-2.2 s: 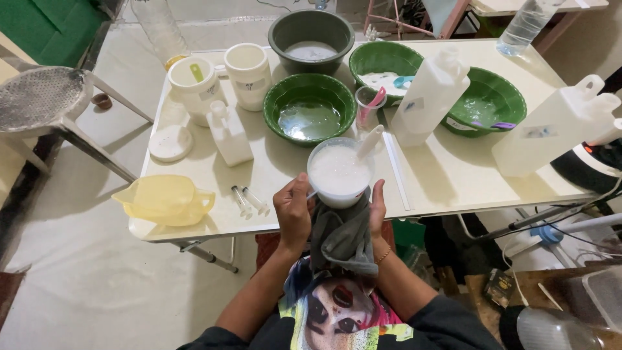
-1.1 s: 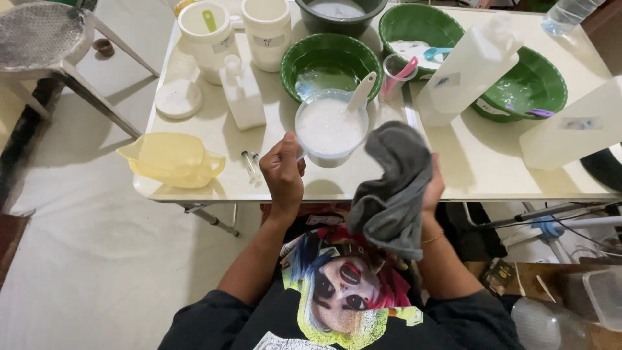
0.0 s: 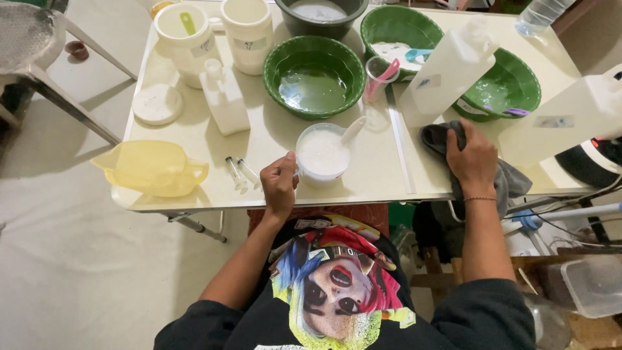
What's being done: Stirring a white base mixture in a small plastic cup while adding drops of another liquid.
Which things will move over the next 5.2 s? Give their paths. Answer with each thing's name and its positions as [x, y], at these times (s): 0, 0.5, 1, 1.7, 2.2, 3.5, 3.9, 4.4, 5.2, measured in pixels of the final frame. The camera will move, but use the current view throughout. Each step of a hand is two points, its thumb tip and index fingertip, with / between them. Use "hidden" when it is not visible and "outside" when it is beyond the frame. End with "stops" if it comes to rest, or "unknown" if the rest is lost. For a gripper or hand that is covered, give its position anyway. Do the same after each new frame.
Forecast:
white spatula with yellow tip: [351, 132] [351, 132] [340, 129] [332, 128] [327, 134] [327, 145] [323, 143] [328, 152] [325, 150]
left hand: [290, 154]/[297, 181] [290, 154]/[296, 180] [283, 158]/[291, 166] [286, 166]/[288, 159] stops
right hand: [451, 131]/[462, 118] [381, 143]/[388, 125] [345, 116]/[348, 112] [338, 119]/[341, 116] [331, 123]/[332, 126] [321, 136]/[320, 141] [317, 137]/[316, 136] [326, 151]/[320, 140] [323, 145]/[319, 136]

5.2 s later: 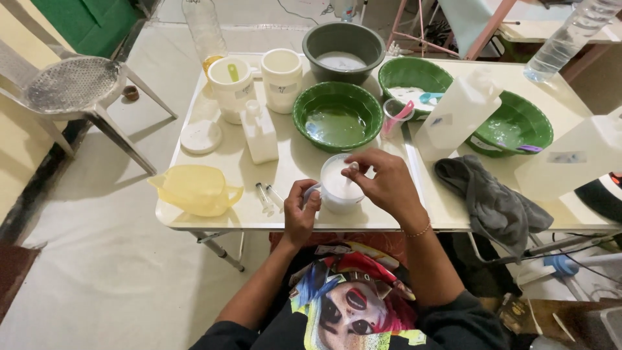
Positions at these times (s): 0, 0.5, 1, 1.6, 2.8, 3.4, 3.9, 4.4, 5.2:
white spatula with yellow tip: [350, 175] [355, 170] [347, 168] [356, 157] [362, 158] [350, 155] [350, 168] [350, 155] [360, 164]
right hand: [348, 170]/[345, 162] [351, 162]/[355, 159] [344, 161]/[344, 158] [350, 146]/[353, 148] [357, 148]/[361, 148] [351, 143]/[349, 145] [347, 154]/[347, 153] [351, 140]/[351, 143] [353, 150]/[358, 151]

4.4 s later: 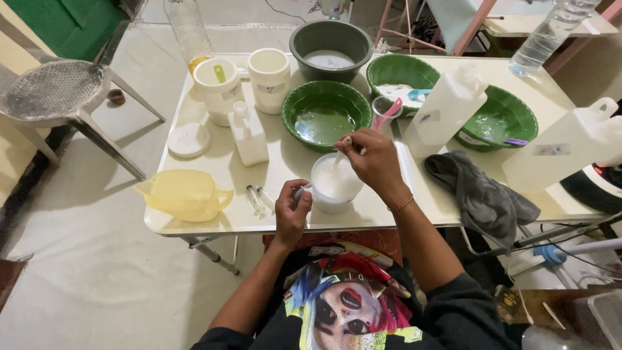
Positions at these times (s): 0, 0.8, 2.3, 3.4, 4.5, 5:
white spatula with yellow tip: [340, 156] [350, 165] [335, 167] [333, 165] [336, 158] [350, 162]
right hand: [340, 140]/[341, 144] [343, 151]/[348, 151] [330, 153]/[332, 156] [330, 150]/[332, 152] [335, 145]/[335, 146] [343, 149]/[348, 150]

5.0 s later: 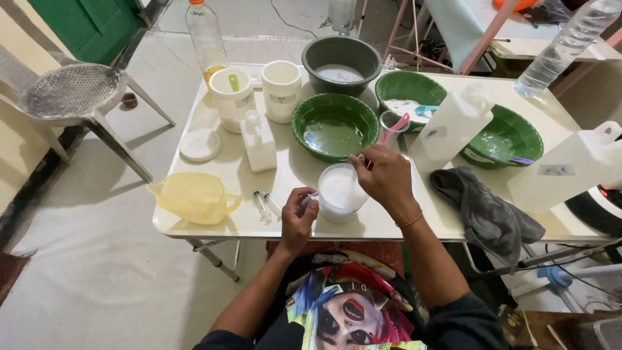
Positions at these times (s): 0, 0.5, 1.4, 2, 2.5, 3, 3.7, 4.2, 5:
white spatula with yellow tip: [357, 172] [354, 180] [334, 171] [351, 175] [343, 178] [338, 169] [343, 169] [345, 180] [341, 174]
right hand: [351, 159]/[356, 160] [349, 165]/[353, 166] [329, 160]/[331, 161] [349, 168]/[349, 166] [339, 173]/[339, 171] [335, 160]/[335, 159] [340, 158]/[341, 159] [340, 173]/[341, 170] [337, 161]/[340, 161]

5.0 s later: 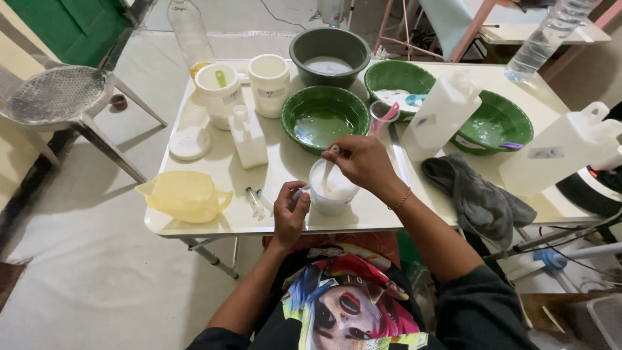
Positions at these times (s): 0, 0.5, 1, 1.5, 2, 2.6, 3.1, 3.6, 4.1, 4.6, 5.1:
white spatula with yellow tip: [328, 167] [345, 166] [330, 165] [338, 167] [346, 166] [345, 165] [341, 170] [358, 180] [351, 198] [369, 190] [386, 180]
right hand: [325, 154]/[327, 154] [340, 155]/[344, 154] [330, 150]/[330, 152] [334, 154]/[337, 155] [340, 154]/[346, 155] [340, 152]/[346, 152] [337, 156]/[339, 156] [367, 160]/[373, 166] [356, 211]/[360, 206] [388, 219]/[395, 209] [419, 196]/[422, 185]

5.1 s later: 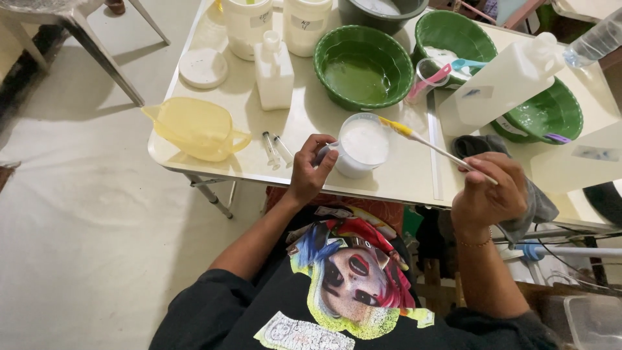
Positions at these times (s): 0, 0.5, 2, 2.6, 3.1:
white spatula with yellow tip: [433, 148] [393, 130] [381, 132] [398, 119] [395, 149]
right hand: [472, 173]/[474, 162] [406, 119]/[411, 122] [374, 124]/[377, 123] [394, 106]/[398, 106] [444, 143]/[474, 119]

